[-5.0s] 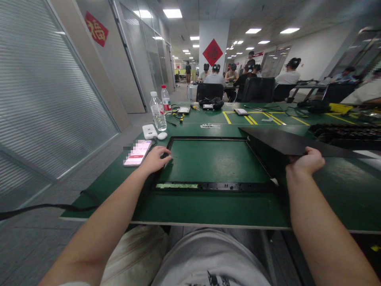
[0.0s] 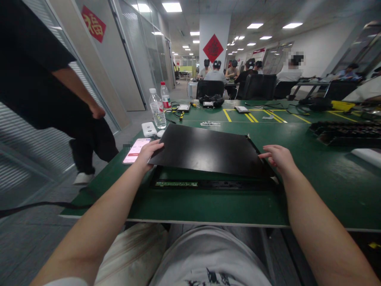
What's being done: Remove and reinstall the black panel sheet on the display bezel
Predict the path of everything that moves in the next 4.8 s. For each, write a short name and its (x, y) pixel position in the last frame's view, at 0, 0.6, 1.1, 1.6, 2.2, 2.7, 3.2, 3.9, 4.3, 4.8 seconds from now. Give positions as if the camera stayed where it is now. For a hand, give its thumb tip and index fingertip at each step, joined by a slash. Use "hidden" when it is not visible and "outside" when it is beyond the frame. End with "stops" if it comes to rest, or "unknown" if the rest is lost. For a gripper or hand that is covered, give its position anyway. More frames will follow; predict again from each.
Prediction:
left hand: (165, 146)/(166, 142) (166, 147)/(166, 143) (169, 149)/(169, 145) (170, 150)/(170, 146) (171, 150)/(171, 147) (171, 151)/(172, 147) (172, 151)/(172, 148) (172, 152)/(173, 144) stops

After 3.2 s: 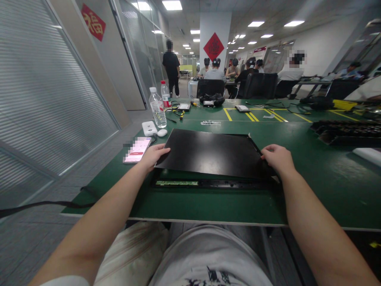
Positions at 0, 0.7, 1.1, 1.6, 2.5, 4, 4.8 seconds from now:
left hand: (172, 151)/(173, 147) (172, 151)/(173, 144) (172, 151)/(173, 143) (173, 151)/(173, 143) (171, 146)/(170, 141) (169, 156)/(170, 153) (176, 172)/(180, 158)

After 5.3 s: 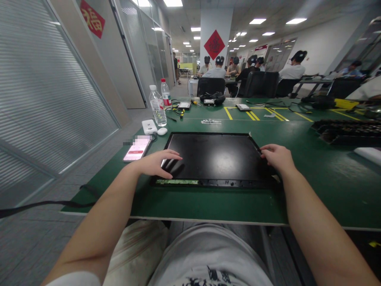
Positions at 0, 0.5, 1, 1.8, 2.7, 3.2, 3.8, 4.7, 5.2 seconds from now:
left hand: (173, 177)/(182, 161) (172, 177)/(184, 160) (174, 175)/(183, 160) (164, 158)/(170, 153) (162, 158)/(169, 151) (164, 156)/(169, 147) (164, 156)/(169, 145) (166, 153)/(171, 148) (168, 145)/(166, 139)

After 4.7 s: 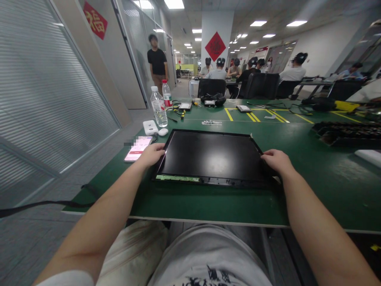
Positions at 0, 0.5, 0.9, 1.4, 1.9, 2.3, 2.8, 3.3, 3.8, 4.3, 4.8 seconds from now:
black panel sheet: (213, 154) (213, 152) (213, 152) (213, 152) (213, 153) (213, 152) (212, 151) (213, 146) (218, 137) (233, 140) (265, 140)
left hand: (167, 153)/(171, 149) (169, 146)/(167, 140) (174, 151)/(166, 141) (173, 152)/(169, 141) (173, 152)/(173, 140) (172, 152)/(173, 140) (172, 149)/(173, 138) (172, 146)/(172, 131) (167, 142)/(165, 127) (163, 135)/(165, 134) (166, 134)/(161, 142)
right hand: (261, 157)/(262, 156) (262, 157)/(262, 156) (261, 157)/(262, 157) (261, 157)/(262, 156) (261, 158)/(261, 157) (261, 158)/(261, 157) (261, 156)/(262, 153) (261, 150)/(260, 152) (274, 136)/(260, 134) (286, 141)/(278, 138) unknown

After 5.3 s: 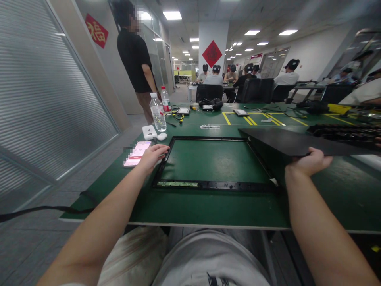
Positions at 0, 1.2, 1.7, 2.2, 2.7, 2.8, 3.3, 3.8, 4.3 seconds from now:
black panel sheet: (298, 142) (282, 143) (281, 144) (281, 143) (281, 143) (281, 143) (281, 143) (276, 136) (244, 137)
left hand: (171, 149)/(167, 148) (165, 160)/(168, 155) (162, 163)/(168, 155) (163, 162)/(169, 154) (163, 162)/(169, 155) (163, 162)/(169, 155) (164, 162)/(169, 155) (167, 157)/(168, 154) (165, 143)/(168, 145)
right hand: (306, 150)/(321, 145) (288, 153)/(295, 152) (284, 156)/(288, 154) (284, 156)/(288, 154) (284, 156)/(287, 153) (284, 156)/(287, 153) (283, 154)/(286, 151) (288, 146)/(293, 143) (290, 146)/(288, 134)

